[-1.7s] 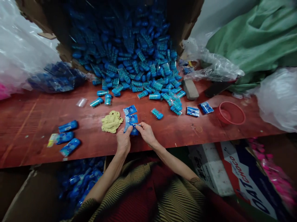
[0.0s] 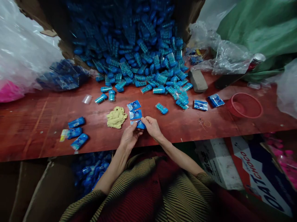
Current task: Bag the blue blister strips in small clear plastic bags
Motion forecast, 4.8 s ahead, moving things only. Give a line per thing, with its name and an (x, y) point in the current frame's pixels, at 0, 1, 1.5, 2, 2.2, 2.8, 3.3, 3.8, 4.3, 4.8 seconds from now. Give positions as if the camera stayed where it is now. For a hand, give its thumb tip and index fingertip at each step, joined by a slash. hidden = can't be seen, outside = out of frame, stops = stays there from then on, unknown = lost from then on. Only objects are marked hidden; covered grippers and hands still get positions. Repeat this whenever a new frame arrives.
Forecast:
blue-capped pack of tablets: (161, 109) (161, 109) (161, 109) (161, 109) (160, 108) (150, 124) (150, 126) stops
left hand: (138, 121)/(138, 124) (135, 121)/(137, 126) (139, 125)/(139, 128) (135, 123)/(137, 127) stops
right hand: (142, 118)/(145, 125) (144, 123)/(144, 116) (146, 124)/(143, 115) (152, 115)/(151, 108) (159, 111)/(157, 105) (150, 127)/(146, 120) (149, 129)/(145, 122) stops

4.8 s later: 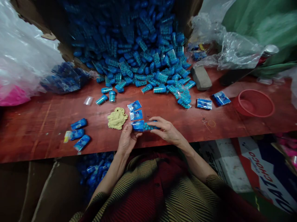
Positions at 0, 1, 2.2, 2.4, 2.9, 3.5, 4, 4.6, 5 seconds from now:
blue-capped pack of tablets: (148, 126) (144, 130) (145, 127) (146, 128) (147, 129) (153, 127) (155, 124) (155, 118) (154, 119)
left hand: (133, 123)/(133, 124) (138, 125)/(138, 123) (140, 123)/(142, 123) (139, 123)/(141, 123) (132, 123)/(133, 122) (131, 122)/(134, 120) (133, 123)/(136, 122) (141, 122)/(140, 123) (138, 125)/(138, 126)
right hand: (151, 130)/(146, 125) (146, 133)/(143, 125) (148, 131)/(145, 123) (147, 131)/(146, 123) (150, 130)/(150, 124) (157, 126)/(157, 122) (160, 124)/(160, 120) (150, 125)/(150, 116) (150, 124)/(149, 116)

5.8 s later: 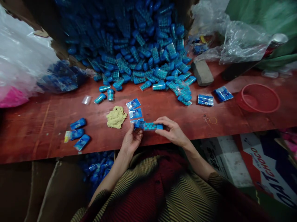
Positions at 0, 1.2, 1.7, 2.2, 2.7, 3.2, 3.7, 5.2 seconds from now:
blue printed plastic sleeve: (139, 125) (145, 127) (145, 128) (145, 129) (145, 128) (145, 128) (143, 129) (85, 126)
blue-capped pack of tablets: (153, 126) (147, 129) (146, 131) (146, 131) (146, 130) (147, 129) (145, 129) (86, 125)
left hand: (133, 124)/(136, 124) (140, 125)/(140, 124) (145, 129)/(147, 124) (146, 130)/(148, 124) (148, 129)/(149, 125) (149, 130)/(150, 126) (146, 130)/(149, 126) (121, 124)/(116, 119)
right hand: (156, 131)/(153, 125) (150, 133)/(146, 126) (149, 140)/(147, 117) (150, 138)/(145, 114) (150, 138)/(144, 115) (151, 135)/(147, 116) (149, 132)/(146, 117) (139, 123)/(139, 123)

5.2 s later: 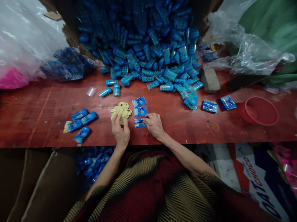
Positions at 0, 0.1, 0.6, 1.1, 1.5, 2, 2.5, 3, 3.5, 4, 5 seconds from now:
blue printed plastic sleeve: (140, 123) (141, 122) (142, 121) (131, 123) (143, 120) (130, 121) (140, 117) (140, 117) (139, 117) (140, 114) (140, 127)
blue-capped pack of tablets: (105, 93) (105, 93) (105, 93) (105, 93) (105, 93) (105, 93) (105, 93) (105, 93) (125, 90) (154, 94) (158, 98)
left hand: (126, 120)/(122, 114) (129, 121)/(125, 117) (142, 118)/(140, 120) (131, 120)/(130, 122) (142, 117)/(140, 118) (133, 120)/(130, 120) (141, 115)/(137, 119) (140, 114)/(139, 118) (140, 113)/(139, 119) (141, 112)/(139, 116) (142, 124)/(139, 125)
right hand: (144, 121)/(143, 121) (144, 120)/(142, 120) (144, 118)/(142, 118) (146, 114)/(145, 113) (144, 114)/(143, 117) (145, 114)/(142, 114) (156, 93)/(154, 91) (105, 93)/(101, 88) (123, 92)/(122, 88) (151, 99)/(149, 91) (144, 123)/(139, 115)

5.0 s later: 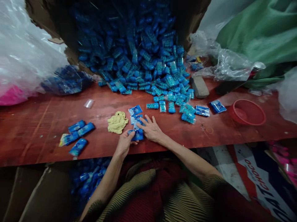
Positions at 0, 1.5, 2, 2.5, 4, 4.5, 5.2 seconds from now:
blue printed plastic sleeve: (136, 135) (140, 130) (140, 132) stops
blue-capped pack of tablets: (152, 105) (152, 105) (152, 105) (151, 115) (152, 133) stops
left hand: (138, 132)/(136, 133) (141, 126)/(138, 129) (137, 128)/(136, 132) (136, 131)/(136, 134) (136, 131)/(138, 133) stops
right hand: (141, 131)/(135, 123) (142, 126)/(144, 132) (143, 125)/(144, 132) (150, 116)/(149, 112) (150, 138)/(147, 128) stops

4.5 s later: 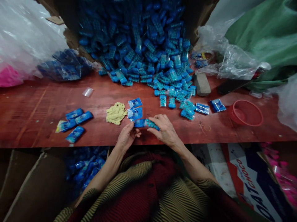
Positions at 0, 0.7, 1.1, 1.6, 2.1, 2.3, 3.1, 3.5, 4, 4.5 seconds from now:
blue-capped pack of tablets: (152, 125) (150, 125) (150, 125) (151, 125) (151, 125) (152, 125) (149, 124) (150, 126) (146, 127) (145, 127)
left hand: (135, 122)/(137, 125) (135, 120)/(139, 124) (134, 121)/(136, 122) (134, 121)/(137, 122) (134, 121)/(137, 123) (134, 120)/(136, 123) (134, 121)/(137, 123) (135, 120)/(138, 123) (140, 120)/(138, 120) (141, 120)/(140, 120)

